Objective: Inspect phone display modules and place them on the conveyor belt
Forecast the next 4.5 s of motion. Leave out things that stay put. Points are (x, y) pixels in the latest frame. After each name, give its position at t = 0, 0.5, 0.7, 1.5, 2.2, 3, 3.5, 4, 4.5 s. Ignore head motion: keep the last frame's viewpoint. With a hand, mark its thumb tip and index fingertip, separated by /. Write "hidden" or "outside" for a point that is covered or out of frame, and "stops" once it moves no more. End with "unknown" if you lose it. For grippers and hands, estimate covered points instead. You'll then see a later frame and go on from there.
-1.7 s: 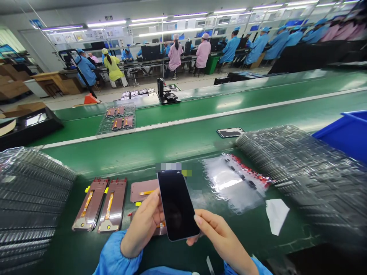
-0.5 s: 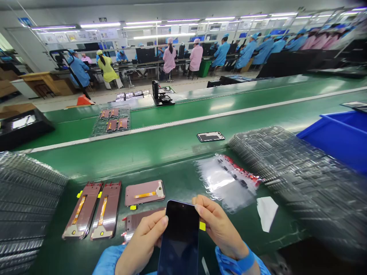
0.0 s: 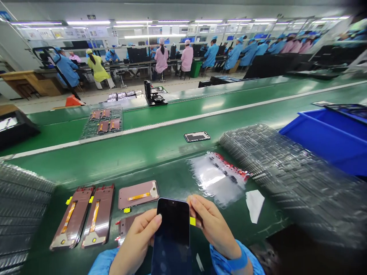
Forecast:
black-screen phone assembly: (172, 238) (170, 237) (170, 237) (123, 161) (38, 181) stops
copper-backed display module: (99, 215) (99, 215) (99, 215) (99, 215) (161, 215) (161, 223) (171, 234) (174, 230) (160, 202)
clear protective film: hidden hidden hidden hidden hidden hidden hidden (172, 220) (177, 237)
left hand: (164, 217)/(172, 214) (164, 215)/(172, 223) (163, 213)/(171, 209) (111, 149)/(108, 147) (161, 196)/(165, 195) (166, 204)/(169, 201) (177, 224)/(175, 226) (167, 211)/(175, 212) (158, 177)/(158, 184)
right hand: (190, 197)/(193, 215) (184, 197)/(190, 209) (182, 195)/(187, 209) (149, 241)/(144, 231) (175, 207)/(168, 197) (172, 217)/(164, 219) (174, 199)/(168, 202) (179, 223)/(167, 219) outside/(197, 267)

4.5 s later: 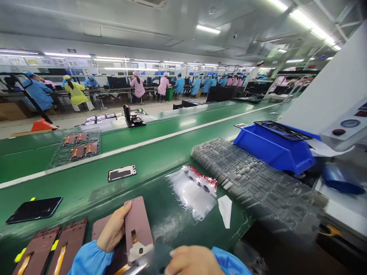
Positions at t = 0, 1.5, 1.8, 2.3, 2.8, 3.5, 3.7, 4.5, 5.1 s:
copper-backed display module: (138, 228) (145, 222) (147, 219) (157, 205) (164, 205) (144, 232) (144, 236) (141, 242) (134, 244)
blue-edged phone frame: (122, 173) (122, 173) (122, 173) (82, 189) (72, 192) (94, 252) (92, 256) (101, 254) (111, 247)
left hand: (137, 201)/(138, 209) (146, 216)/(146, 219) (121, 192)/(122, 190) (88, 185)/(85, 181) (70, 189)/(55, 182) (115, 262)/(125, 217) (114, 266)/(128, 219) (124, 266)/(134, 218) (131, 272)/(133, 217)
right hand: outside (149, 231)/(148, 214) (152, 224)/(148, 209) (169, 189)/(153, 200) (174, 189)/(157, 195) (162, 259)/(152, 221) (163, 260)/(152, 223) (157, 268)/(148, 228) outside/(142, 234)

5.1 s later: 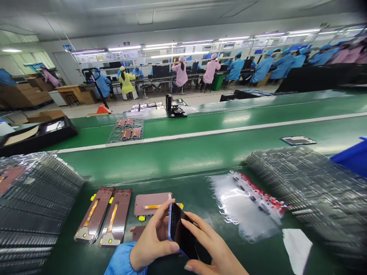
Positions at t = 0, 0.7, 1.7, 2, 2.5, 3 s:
copper-backed display module: (185, 232) (185, 236) (186, 238) (185, 225) (177, 213) (188, 198)
blue-edged phone frame: (179, 233) (180, 237) (183, 238) (186, 225) (177, 214) (188, 198)
left hand: (175, 252)/(174, 202) (177, 252)/(177, 203) (171, 265)/(174, 205) (165, 204)/(174, 201) (158, 189)/(171, 191) (180, 227)/(179, 243)
right hand: (186, 264)/(182, 221) (186, 269)/(181, 223) outside/(181, 225) (189, 252)/(191, 205) (196, 231)/(183, 227) (203, 221)/(193, 211)

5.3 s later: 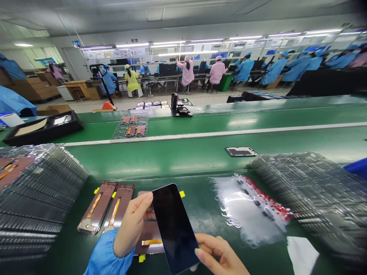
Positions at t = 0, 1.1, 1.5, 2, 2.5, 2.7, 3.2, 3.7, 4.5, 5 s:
copper-backed display module: (176, 228) (137, 162) stops
blue-edged phone frame: (176, 228) (137, 162) stops
copper-backed display module: (119, 206) (118, 213) (127, 212) (186, 233) (191, 242) (191, 239) (189, 238) (180, 214) (200, 210) (223, 199)
blue-edged phone frame: (241, 151) (241, 151) (241, 151) (241, 151) (241, 151) (241, 151) (241, 151) (241, 151) (241, 151) (183, 152)
left hand: (154, 194)/(164, 197) (126, 202)/(114, 204) (131, 204)/(128, 202) (186, 220)/(189, 215) (193, 227)/(197, 225) (193, 230)/(196, 230) (183, 215)/(188, 223) (178, 188)/(176, 195) (191, 180)/(192, 185) (179, 154)/(176, 149)
right hand: (195, 248)/(183, 243) (173, 246)/(167, 232) (177, 236)/(172, 224) (199, 208)/(194, 205) (197, 209)/(195, 213) (196, 208)/(192, 207) (194, 239)/(181, 232) unknown

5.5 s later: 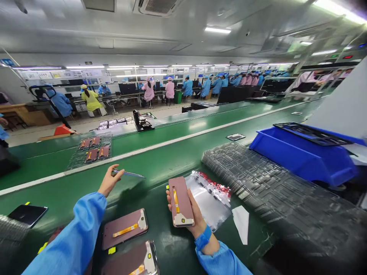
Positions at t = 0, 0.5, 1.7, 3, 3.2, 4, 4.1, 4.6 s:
copper-backed display module: (181, 202) (170, 225) (142, 249) (141, 250) (139, 250) (131, 242) (131, 241) (147, 215)
blue-edged phone frame: (138, 186) (120, 248) (124, 250) (127, 249) (127, 248) (126, 241) (126, 240) (144, 215)
right hand: (186, 188)/(172, 189) (180, 227)/(171, 203) outside/(151, 240) outside/(147, 246) outside/(147, 245) (161, 248)/(150, 252) (161, 249)/(151, 260) (170, 232)/(160, 230)

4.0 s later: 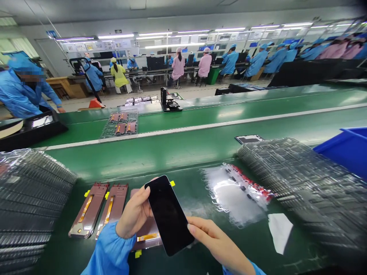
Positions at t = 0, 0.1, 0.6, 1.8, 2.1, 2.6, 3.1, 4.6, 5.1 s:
copper-backed display module: (169, 215) (169, 215) (181, 193) (159, 179) (137, 159) (97, 164) stops
blue-edged phone frame: (169, 215) (169, 215) (181, 193) (159, 179) (137, 159) (97, 164) stops
copper-backed display module: (112, 208) (112, 208) (112, 208) (112, 208) (112, 208) (112, 208) (112, 216) (176, 230) (186, 237)
left hand: (152, 188)/(159, 181) (151, 186)/(160, 183) (180, 226)/(172, 234) (155, 162)/(156, 162) (133, 150)/(133, 149) (115, 205)/(103, 213) (118, 204)/(105, 207) (175, 211)/(177, 207) (182, 224)/(182, 230)
right hand: (187, 224)/(174, 223) (187, 225)/(174, 229) (196, 212)/(185, 208) (184, 199)/(178, 192) (188, 196)/(185, 192) (184, 204)/(181, 200) (183, 204)/(180, 202) (188, 221)/(178, 219) (188, 200)/(183, 202)

